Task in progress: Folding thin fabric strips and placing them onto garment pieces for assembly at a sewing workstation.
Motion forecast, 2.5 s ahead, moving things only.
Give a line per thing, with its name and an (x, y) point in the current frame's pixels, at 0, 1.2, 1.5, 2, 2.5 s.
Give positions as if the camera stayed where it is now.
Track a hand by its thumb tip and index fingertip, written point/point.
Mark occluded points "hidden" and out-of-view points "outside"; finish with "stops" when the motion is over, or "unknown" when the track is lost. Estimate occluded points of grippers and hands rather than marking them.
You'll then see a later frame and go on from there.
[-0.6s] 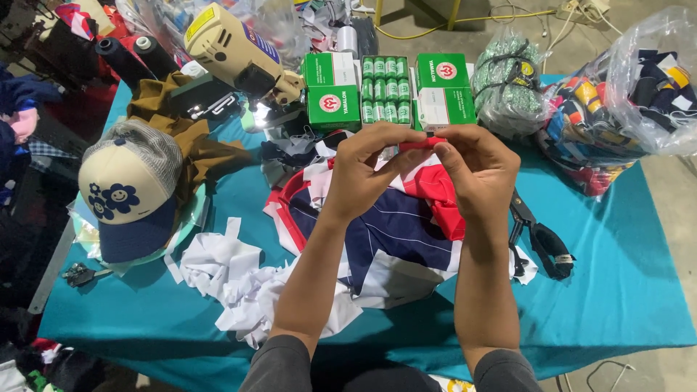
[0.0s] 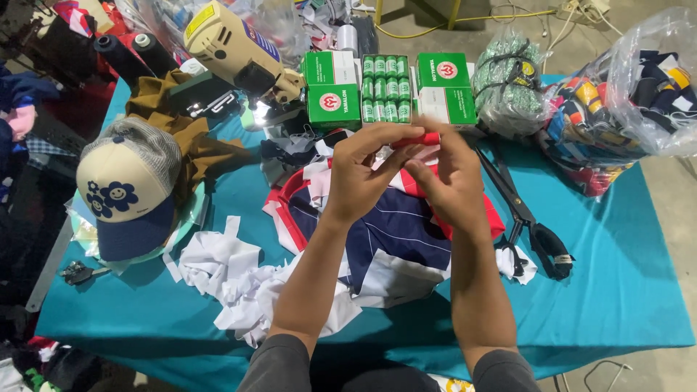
red and pale pink fabric strip: (418, 139) (301, 115) (412, 180) (422, 155) (424, 147)
left hand: (416, 148)/(422, 129) (302, 112)/(297, 100) (432, 171)/(440, 163) (423, 163)/(432, 136) (416, 153)/(422, 134)
right hand: (408, 161)/(422, 109) (504, 132)/(503, 131) (447, 159)/(424, 128) (431, 152)/(432, 139) (436, 150)/(434, 129)

